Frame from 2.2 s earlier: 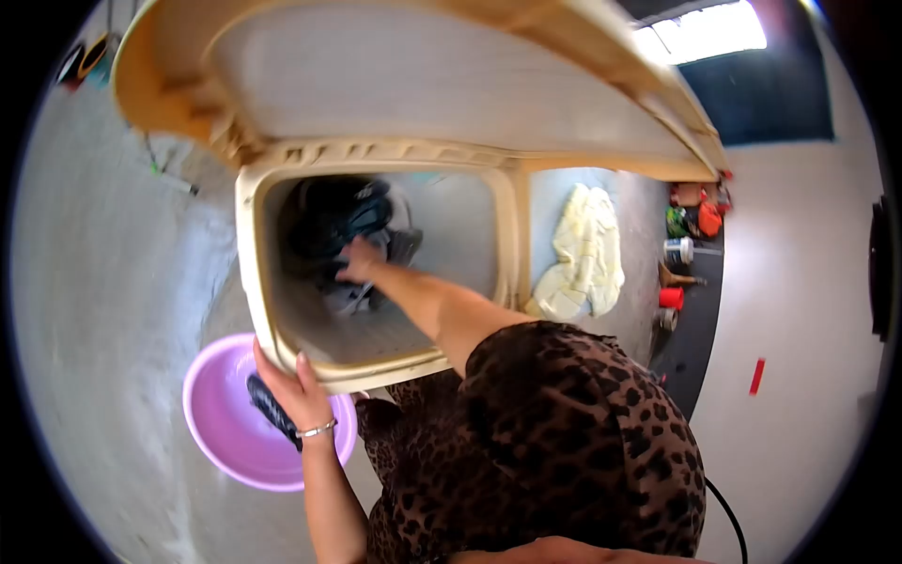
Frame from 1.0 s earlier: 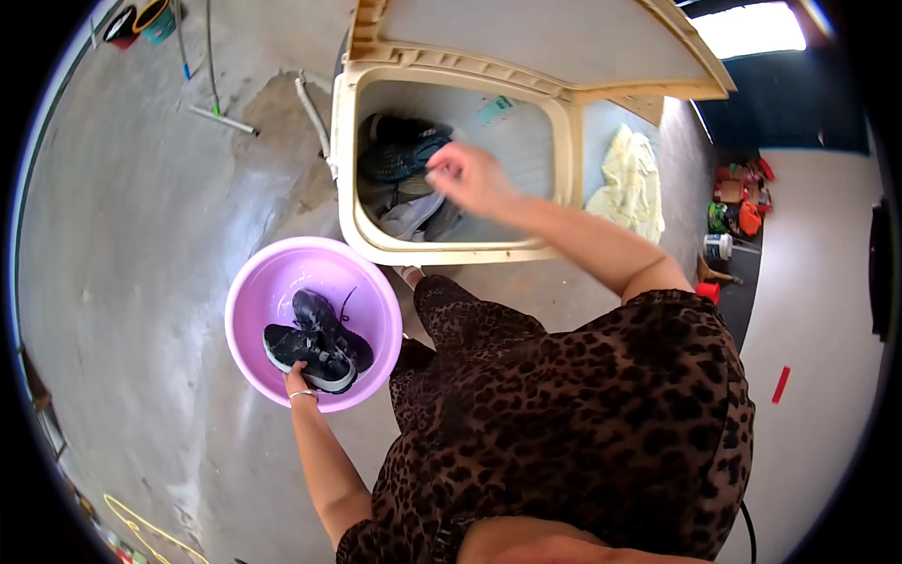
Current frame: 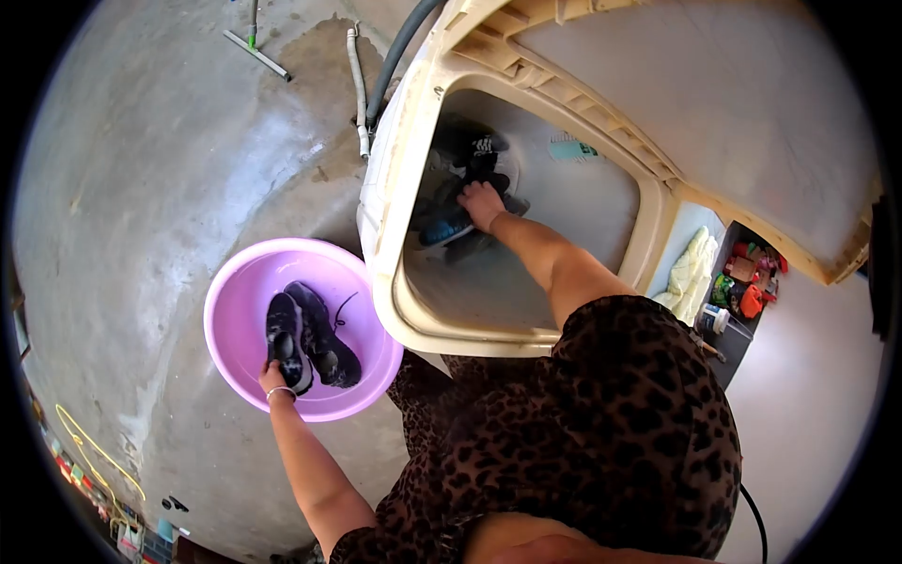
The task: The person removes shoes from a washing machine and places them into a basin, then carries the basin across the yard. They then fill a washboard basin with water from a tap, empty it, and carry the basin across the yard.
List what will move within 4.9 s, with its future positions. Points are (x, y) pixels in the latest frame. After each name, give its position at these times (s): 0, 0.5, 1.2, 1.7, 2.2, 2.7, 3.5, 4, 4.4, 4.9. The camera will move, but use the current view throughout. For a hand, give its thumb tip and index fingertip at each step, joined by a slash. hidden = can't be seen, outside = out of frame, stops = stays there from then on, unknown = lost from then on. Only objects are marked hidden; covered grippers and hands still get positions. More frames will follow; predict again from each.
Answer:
black sneaker with white sole: (287, 343) (276, 327) (270, 322) stops
dark sneaker with blue accents: (454, 214) (554, 239) (290, 425) (329, 332) (315, 313) (310, 313) (307, 323) stops
gray knit sneaker with orange stripe: (444, 208) (444, 208) (444, 208) (444, 208) (434, 177) (437, 181) (600, 347) (331, 464) (299, 336) (277, 311)
left hand: (279, 357)/(276, 354) (299, 357)/(289, 349) (268, 420)/(282, 404) (313, 341)/(299, 325) (314, 343)/(298, 331) (318, 342)/(300, 334) (364, 383)/(345, 355) (333, 466)/(336, 438) (294, 361)/(282, 345) (303, 350)/(271, 329)
right hand: (475, 217)/(464, 200) (564, 283)/(578, 245) (316, 422)/(299, 417) (499, 217)/(499, 198) (399, 198)/(391, 165) (393, 199)/(383, 172) (594, 352)/(688, 311) (373, 501)/(374, 528) (456, 409)/(465, 388) (426, 162)/(429, 136)

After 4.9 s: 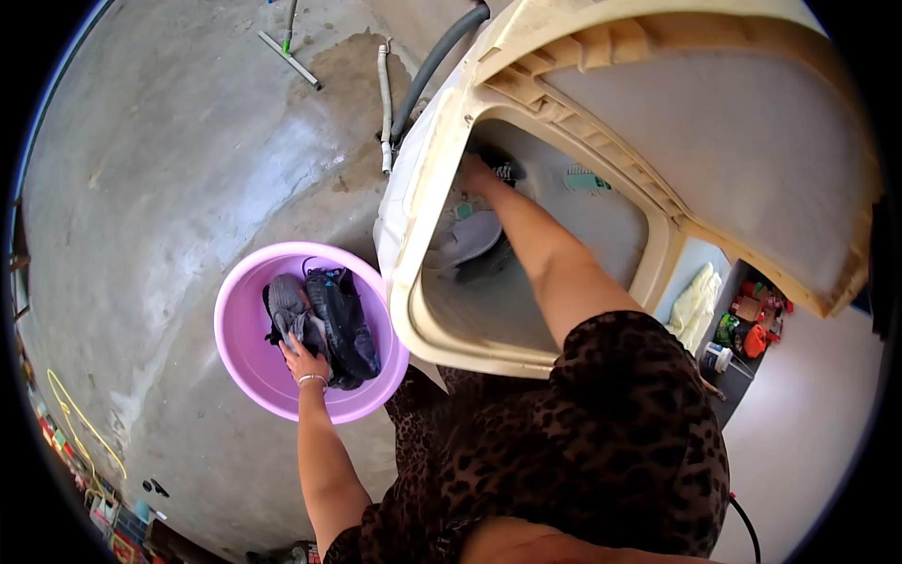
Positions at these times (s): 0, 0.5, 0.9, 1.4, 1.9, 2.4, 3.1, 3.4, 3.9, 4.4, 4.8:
gray knit sneaker with orange stripe: (295, 316) (295, 316) (285, 330) (261, 348) stops
black sneaker with white sole: hidden (480, 167) (535, 403) (292, 446) (292, 413) (295, 336) (270, 334) (267, 330) (264, 342) (256, 400) (256, 400)
yellow-green insole: hidden hidden hidden hidden hidden (458, 270) (461, 246) (461, 240) (462, 234) (380, 498) (253, 501)
left hand: (317, 357)/(288, 332) (320, 355)/(290, 333) (316, 361)/(293, 345) (306, 445)/(298, 404) (315, 416)/(287, 384) (310, 354)/(289, 341) (287, 374)/(265, 352) (282, 372)/(261, 349) (285, 374)/(259, 353) (284, 427)/(282, 406) (255, 466)/(264, 437)
right hand: (456, 188)/(459, 163) (462, 179)/(466, 174) (549, 411)/(565, 396) (365, 480)/(352, 486) (356, 451)/(331, 420) (481, 401)/(476, 388) (469, 179)/(466, 164) (462, 171)/(462, 160) (462, 207)/(459, 196) (453, 478)/(445, 456) (324, 490)/(305, 491)

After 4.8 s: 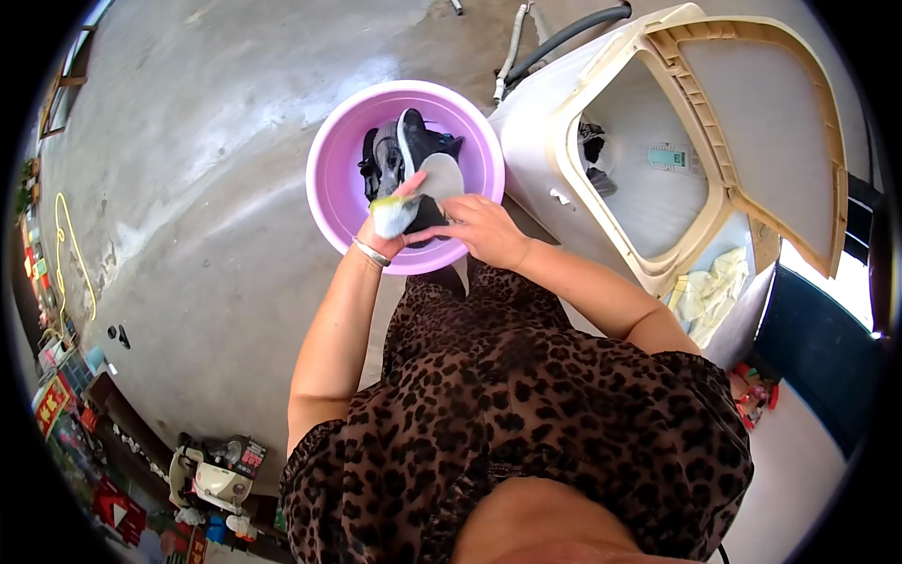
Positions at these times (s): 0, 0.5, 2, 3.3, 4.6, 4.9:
yellow-green insole: (419, 195) (406, 181) (361, 189) (361, 189) (361, 189) hidden
gray knit sneaker with orange stripe: (600, 180) (600, 180) (653, 177) (323, 217) stops
white slip-on shoe: (619, 151) (619, 151) hidden (560, 165) (502, 176) (397, 170)
left hand: (408, 190)/(427, 174) (438, 169)/(431, 146) (630, 200)/(622, 165) (329, 225)/(324, 214) (527, 261)/(496, 176) (381, 216)/(372, 166)
right hand: (463, 238)/(442, 233) (614, 198)/(618, 181) (666, 243)/(683, 230) (553, 199)/(545, 182) (541, 332)/(535, 318) (483, 293)/(468, 257)

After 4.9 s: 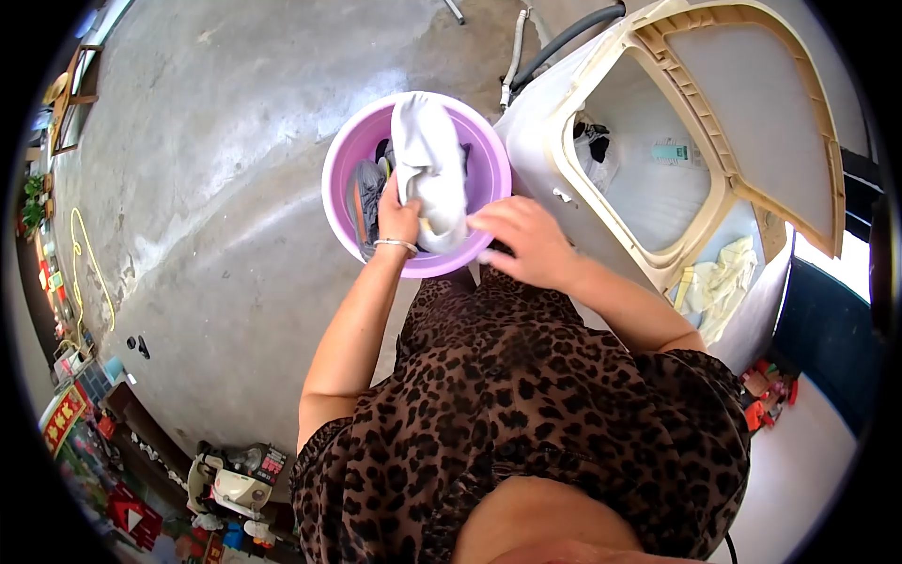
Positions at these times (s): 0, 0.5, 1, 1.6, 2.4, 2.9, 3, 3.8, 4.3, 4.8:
white slip-on shoe: (428, 169) (390, 203) (396, 190) (400, 182) (393, 189) stops
white slip-on shoe: hidden (614, 171) (599, 172) (593, 175) (640, 161) (475, 185) (445, 184) (374, 185) (336, 186) (336, 191)
left hand: (417, 203)/(410, 165) (389, 215)/(367, 188) (408, 189)/(379, 178) (409, 183)/(383, 166) (607, 184)/(589, 136) (466, 198)/(454, 178) (433, 201)/(416, 179) (389, 195)/(378, 170) (345, 195)/(336, 168) (342, 195)/(336, 174)
right hand: (498, 248)/(485, 218) (632, 174)/(635, 164) (595, 185)/(609, 181) (587, 169)/(609, 179) (669, 214)/(640, 188) (518, 241)/(509, 209) (517, 250)/(515, 210) (623, 163)/(624, 152) (599, 155)/(601, 140) (587, 148)/(587, 138)

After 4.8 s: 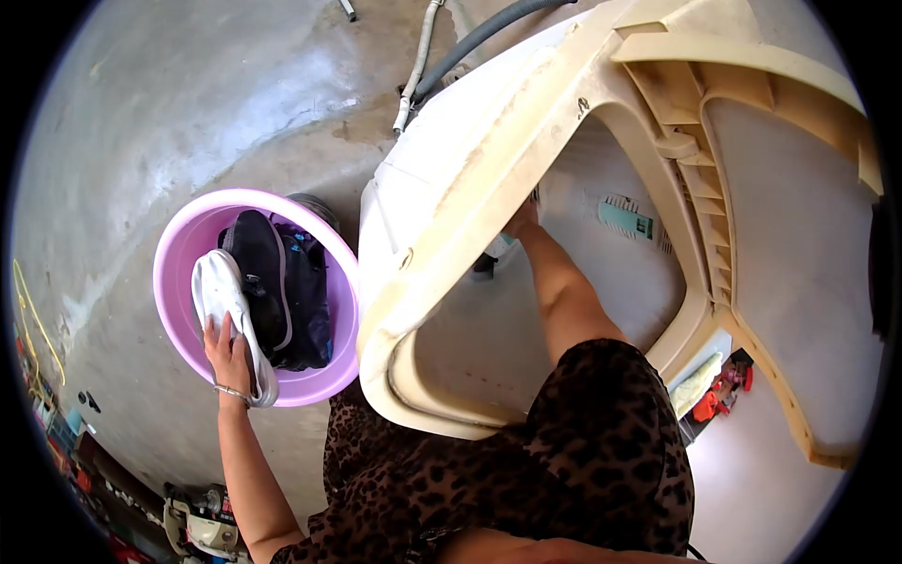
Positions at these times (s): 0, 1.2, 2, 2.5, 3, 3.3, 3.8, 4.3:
purple plastic basin: (259, 298) (259, 298) (259, 298) (259, 298) (259, 298) (259, 298) (259, 298) (279, 297)
bunch of black and white socks: hidden (493, 249) (332, 472) (263, 420) (257, 369) (292, 361) (240, 364) (240, 364)
left hand: (235, 341)/(225, 316) (244, 333)/(231, 311) (261, 501)/(260, 444) (198, 449)/(189, 422) (291, 402)/(281, 372) (302, 407)/(288, 377) (231, 419)/(222, 395) (187, 371)/(173, 363)
right hand: (504, 215)/(504, 202) (504, 256)/(504, 244) (367, 509)/(314, 488) (269, 449)/(247, 416) (293, 437)/(287, 403) (380, 442)/(383, 413) (388, 442)/(393, 415) (379, 304)/(384, 293)

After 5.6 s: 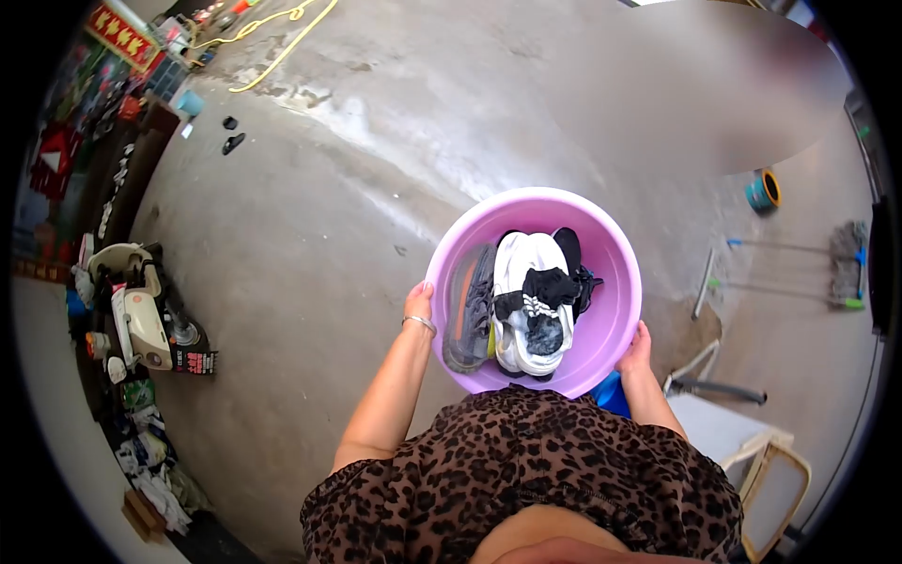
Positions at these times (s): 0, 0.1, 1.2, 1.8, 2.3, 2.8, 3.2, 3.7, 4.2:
purple plastic basin: (533, 293) (534, 287) (518, 237) (505, 191) (478, 158) (436, 112) (432, 81) (399, 60) (402, 33)
left hand: (427, 281)/(430, 278) (421, 286)/(424, 281) (378, 207)/(382, 209) (372, 160)/(375, 162) (368, 117)/(370, 123) (340, 85)/(342, 91) (344, 49)/(345, 55) (326, 34)/(328, 40) (336, 9)/(337, 14)
right hand: (640, 325)/(621, 319) (639, 330)/(621, 322) (604, 225)/(585, 223) (576, 152)/(559, 153) (534, 95)/(520, 97) (471, 37)/(462, 42) (456, 15)/(449, 19) outside outside

